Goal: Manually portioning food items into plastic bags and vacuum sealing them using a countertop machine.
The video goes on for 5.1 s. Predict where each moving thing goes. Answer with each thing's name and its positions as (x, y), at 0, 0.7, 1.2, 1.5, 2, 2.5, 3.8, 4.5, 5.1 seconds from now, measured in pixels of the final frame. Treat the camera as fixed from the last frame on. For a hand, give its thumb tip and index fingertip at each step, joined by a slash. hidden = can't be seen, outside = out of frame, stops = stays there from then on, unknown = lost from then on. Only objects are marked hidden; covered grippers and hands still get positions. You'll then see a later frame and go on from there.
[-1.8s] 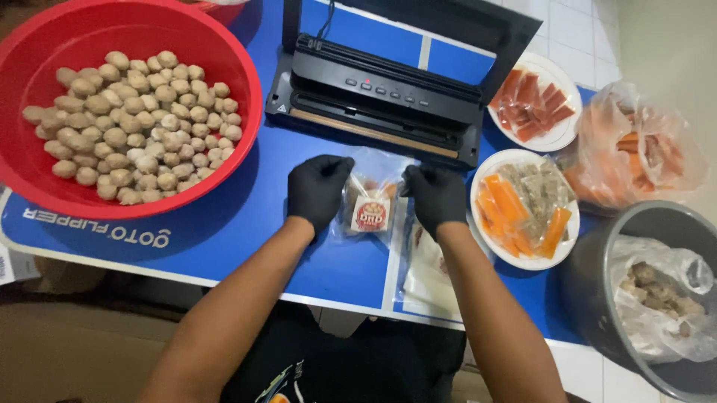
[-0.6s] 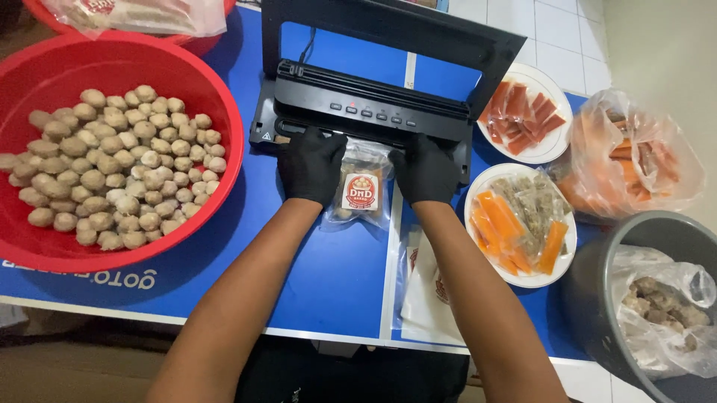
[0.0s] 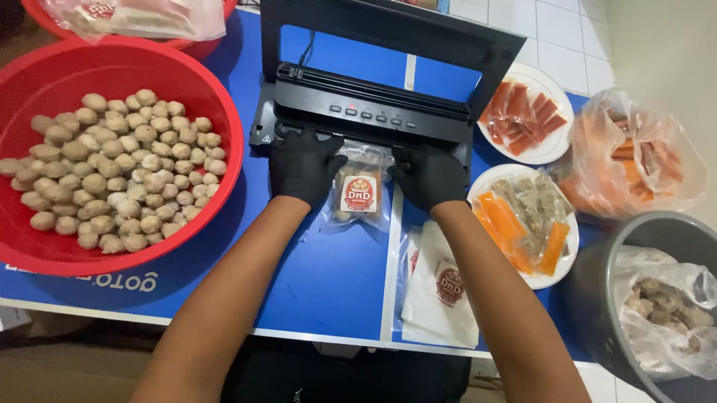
filled clear food bag with red logo: (360, 188) (369, 187) (373, 187) (373, 188) (366, 188) (362, 188) (361, 194) (360, 198) (362, 204)
silver and black vacuum sealer lid: (387, 47) (387, 47) (387, 47) (387, 47) (387, 47) (387, 47) (369, 122) stops
left hand: (340, 158)/(343, 144) (390, 205)/(378, 152) (387, 208)/(379, 150) (388, 207)/(379, 149) (381, 231)/(364, 167) (375, 221)/(354, 158) (373, 213)/(347, 166) (347, 167)/(339, 169) (339, 169)/(339, 173)
right hand: (392, 166)/(399, 156) (387, 178)/(386, 190) (395, 179)/(394, 186) (394, 162)/(405, 158) (390, 159)/(399, 161) (398, 147)/(401, 145) (439, 171)/(442, 141) (380, 173)/(379, 179) (385, 184)/(379, 201)

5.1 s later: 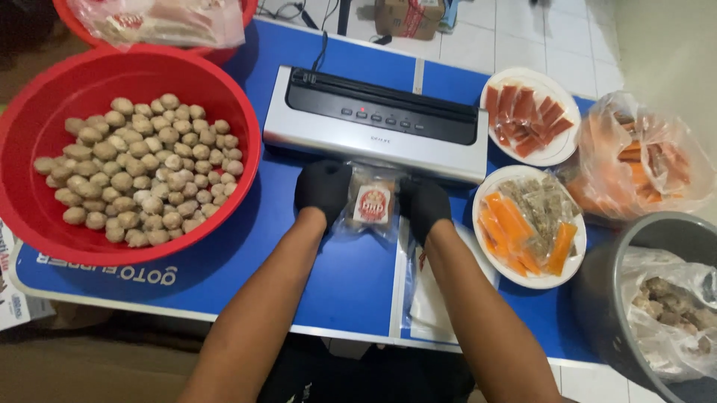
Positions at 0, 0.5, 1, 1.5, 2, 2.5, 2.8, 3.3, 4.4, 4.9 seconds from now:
filled clear food bag with red logo: (372, 203) (371, 238) (366, 240) (363, 244) (361, 242) (355, 254) (356, 255) (359, 247) (361, 227) (374, 226)
left hand: (351, 169)/(351, 173) (359, 201)/(360, 202) (337, 200)/(344, 207) (357, 212)/(358, 218) (349, 219)/(352, 219) (331, 257)/(339, 234) (335, 250)/(344, 235) (337, 232)/(341, 226) (332, 196)/(344, 208) (358, 166)/(352, 136)
right hand: (394, 183)/(389, 200) (392, 215)/(394, 217) (396, 206)/(396, 209) (385, 212)/(387, 208) (381, 229)/(380, 221) (373, 255)/(370, 236) (374, 253)/(378, 247) (381, 231)/(378, 228) (389, 217)/(389, 206) (402, 226)/(404, 211)

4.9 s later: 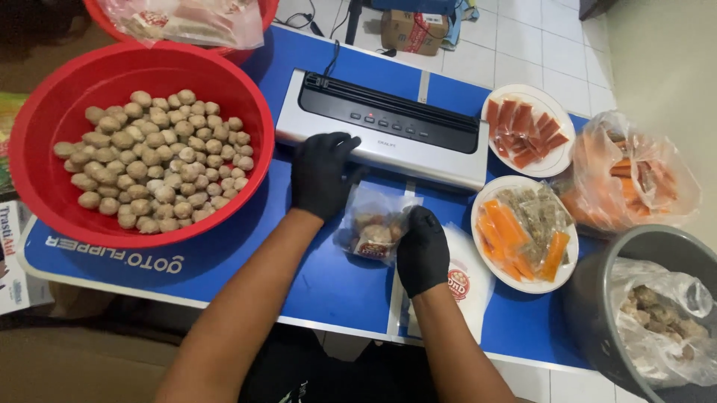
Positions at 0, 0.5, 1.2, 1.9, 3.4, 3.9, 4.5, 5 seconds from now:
filled clear food bag with red logo: (375, 227) (370, 232) (377, 187) stops
silver and black vacuum sealer lid: (385, 131) (386, 123) (403, 79) (409, 57) stops
left hand: (364, 168)/(360, 139) (357, 148)/(374, 117) (387, 73)/(382, 43) (394, 71)/(385, 60) (363, 157)/(361, 170) (359, 159)/(355, 172) (362, 153)/(355, 156) (365, 163)/(361, 148)
right hand: (403, 229)/(405, 215) (405, 234)/(408, 219) (415, 158)/(412, 162) (416, 160)/(412, 164) (419, 163)/(418, 170) (415, 162)/(420, 169) (411, 159)/(416, 158) (403, 174)/(412, 161)

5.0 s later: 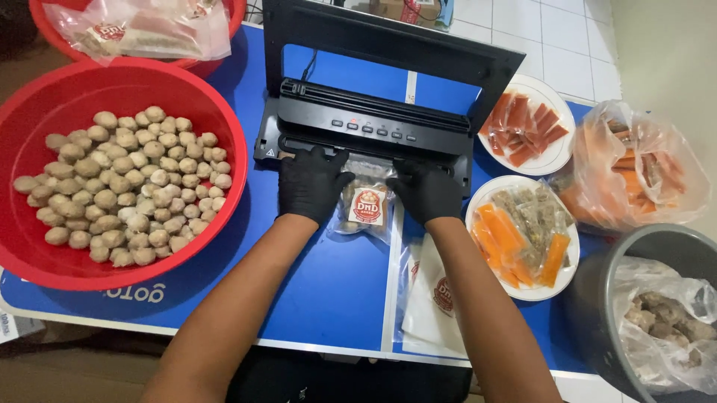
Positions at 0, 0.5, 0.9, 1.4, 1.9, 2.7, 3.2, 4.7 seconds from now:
silver and black vacuum sealer lid: (389, 59) (389, 59) (389, 59) (389, 59) (386, 51) (376, 130) (371, 136) (371, 138)
left hand: (349, 172)/(345, 156) (338, 173)/(336, 153) (399, 221)/(385, 170) (386, 225)/(380, 175) (388, 223)/(382, 172) (389, 224)/(382, 175) (392, 225)/(376, 172) (328, 95)/(319, 85)
right hand: (391, 181)/(400, 166) (390, 180)/(398, 170) (391, 181)/(399, 165) (394, 178)/(399, 166) (475, 49)/(509, 5) (451, 177)/(454, 154) (442, 187)/(447, 164) (430, 133)/(447, 107)

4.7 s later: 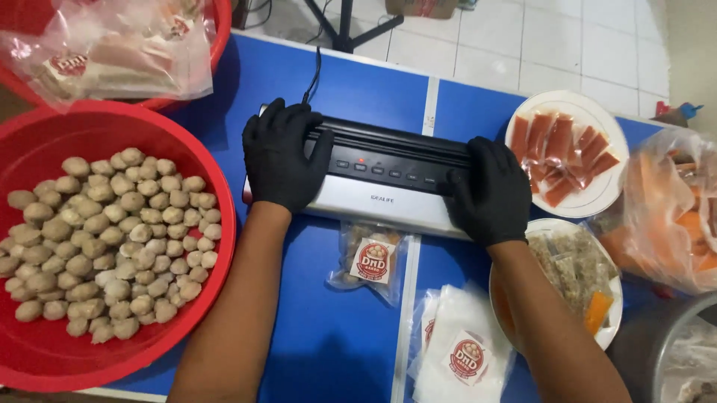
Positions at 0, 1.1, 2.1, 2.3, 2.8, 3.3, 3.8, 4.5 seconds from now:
left hand: (330, 134)/(320, 121) (383, 209)/(383, 190) (364, 212)/(373, 185) (363, 200)/(366, 185) (349, 166)/(348, 186) (347, 164)/(348, 182) (348, 166)/(349, 184) (348, 179)/(349, 186)

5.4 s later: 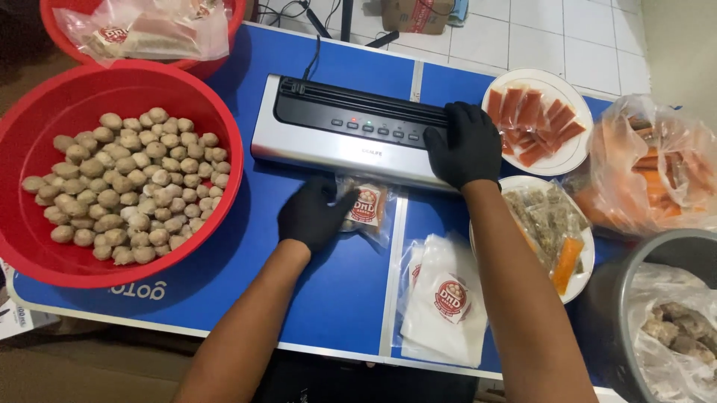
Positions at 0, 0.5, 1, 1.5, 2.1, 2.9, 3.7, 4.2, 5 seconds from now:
filled clear food bag with red logo: (363, 207) (361, 207) (361, 207) (361, 207) (361, 207) (365, 198) (362, 200) (367, 203) (368, 235)
silver and black vacuum sealer lid: (371, 138) (371, 138) (371, 136) (370, 138) (371, 135) (383, 82) (390, 63) stops
left hand: (358, 193)/(336, 193) (337, 148)/(341, 124) (301, 154)/(266, 122) (287, 140)/(241, 134) (289, 142)/(242, 133) (381, 216)/(374, 180) (343, 181)/(332, 180) (350, 181)/(346, 181) (364, 234)/(356, 214)
right hand: (426, 132)/(449, 106) (424, 131)/(449, 108) (447, 139)/(484, 118) (444, 155)/(495, 137) (440, 149)/(492, 145) (496, 97)/(511, 90) (507, 72)/(509, 78) (387, 174)/(390, 185) (375, 235)/(383, 218)

